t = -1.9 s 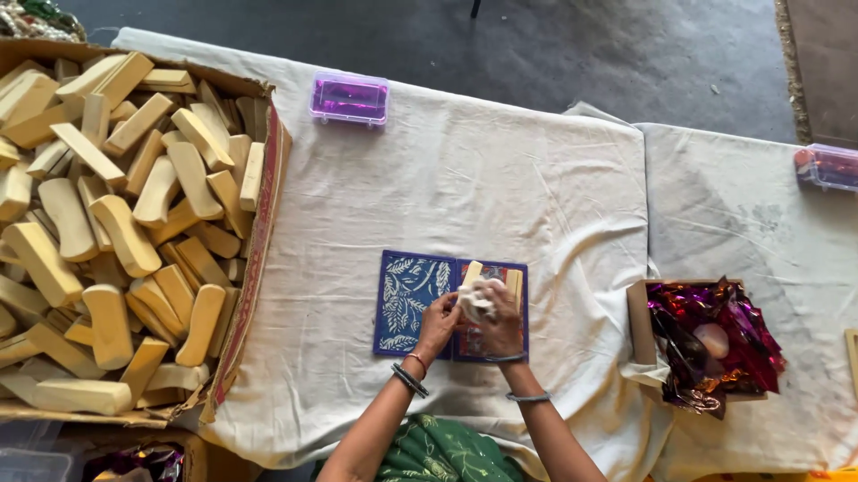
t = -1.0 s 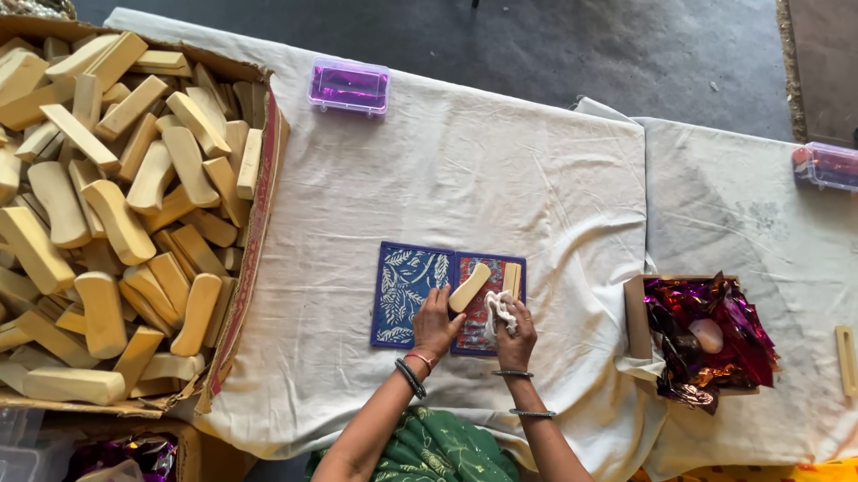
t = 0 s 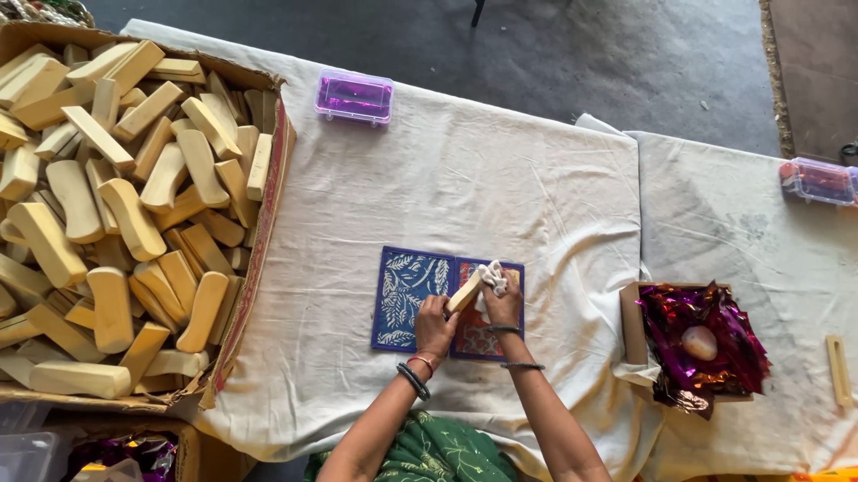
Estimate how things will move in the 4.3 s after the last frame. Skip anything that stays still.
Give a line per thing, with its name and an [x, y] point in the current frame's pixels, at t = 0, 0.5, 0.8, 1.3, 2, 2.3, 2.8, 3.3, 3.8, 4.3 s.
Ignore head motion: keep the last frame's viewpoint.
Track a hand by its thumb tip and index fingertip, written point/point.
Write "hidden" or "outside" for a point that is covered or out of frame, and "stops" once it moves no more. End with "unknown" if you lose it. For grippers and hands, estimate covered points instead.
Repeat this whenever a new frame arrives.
white wiping cloth: [492, 280] [456, 311] [477, 277] [501, 279] [475, 267] [475, 272] [492, 288] [463, 284] [466, 286] [483, 316]
curved pale wooden block: [465, 291] [471, 294] [464, 298] [463, 292] [456, 294] [456, 293] [468, 295] [455, 309] [455, 315] [463, 320]
left hand: [460, 315]/[448, 299] [449, 309]/[447, 308] [454, 320]/[453, 296] [458, 320]/[444, 284] [450, 319]/[443, 295] [451, 318]/[443, 294] [474, 305]/[466, 269] [460, 325]/[449, 282] [458, 332]/[452, 306] [461, 323]/[468, 320]
right hand: [480, 279]/[492, 270] [458, 318]/[454, 299] [481, 293]/[480, 273] [496, 271]/[507, 258] [472, 277]/[473, 258] [472, 276]/[484, 259] [484, 285]/[485, 280] [458, 288]/[467, 281] [459, 293]/[468, 288] [479, 291]/[472, 292]

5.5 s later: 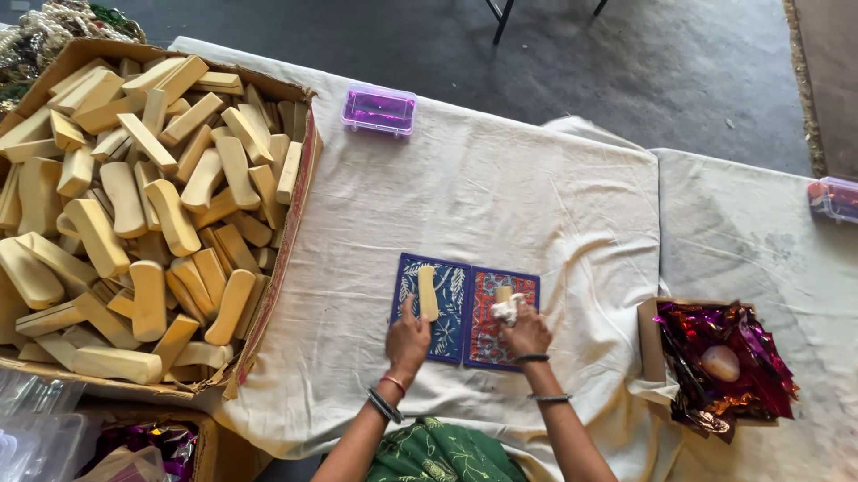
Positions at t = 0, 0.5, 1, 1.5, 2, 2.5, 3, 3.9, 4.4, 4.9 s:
white wiping cloth: [507, 309] [485, 312] [478, 291] [490, 315] [488, 308] [468, 321] [502, 293] [506, 305] [477, 311] [477, 340]
grooved pale wooden block: [503, 300] [484, 303] [471, 314] [478, 307] [474, 327] [474, 307] [476, 322] [473, 323] [466, 322] [447, 303]
left hand: [426, 315]/[406, 296] [480, 337]/[471, 299] [478, 327]/[466, 304] [473, 327]/[474, 306] [484, 335]/[478, 314] [462, 295]/[485, 304] [483, 306]/[487, 312] [472, 296]/[488, 317] [472, 292]/[484, 296] [436, 286]/[447, 279]
right hand: [501, 315]/[521, 301] [489, 314]/[500, 291] [476, 299]/[483, 282] [483, 321]/[495, 300] [476, 308]/[487, 292] [459, 328]/[470, 310] [490, 288]/[484, 287] [505, 295]/[499, 298] [476, 321]/[484, 301] [479, 347]/[481, 325]

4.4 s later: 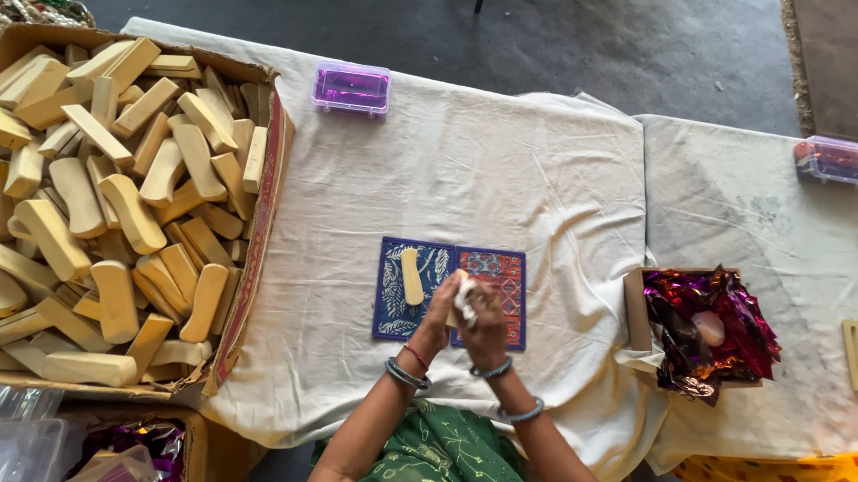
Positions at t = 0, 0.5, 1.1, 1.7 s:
white wiping cloth: [465, 297] [466, 326] [463, 315] [511, 295]
grooved pale wooden block: [454, 308] [436, 290] [455, 292] [421, 300]
left hand: [460, 277]/[473, 280] [423, 272]/[435, 264] [443, 275]/[458, 264] [434, 287]/[423, 278]
right hand: [465, 307]/[472, 286] [468, 333]/[470, 311] [468, 317]/[476, 299] [508, 295]/[518, 283]

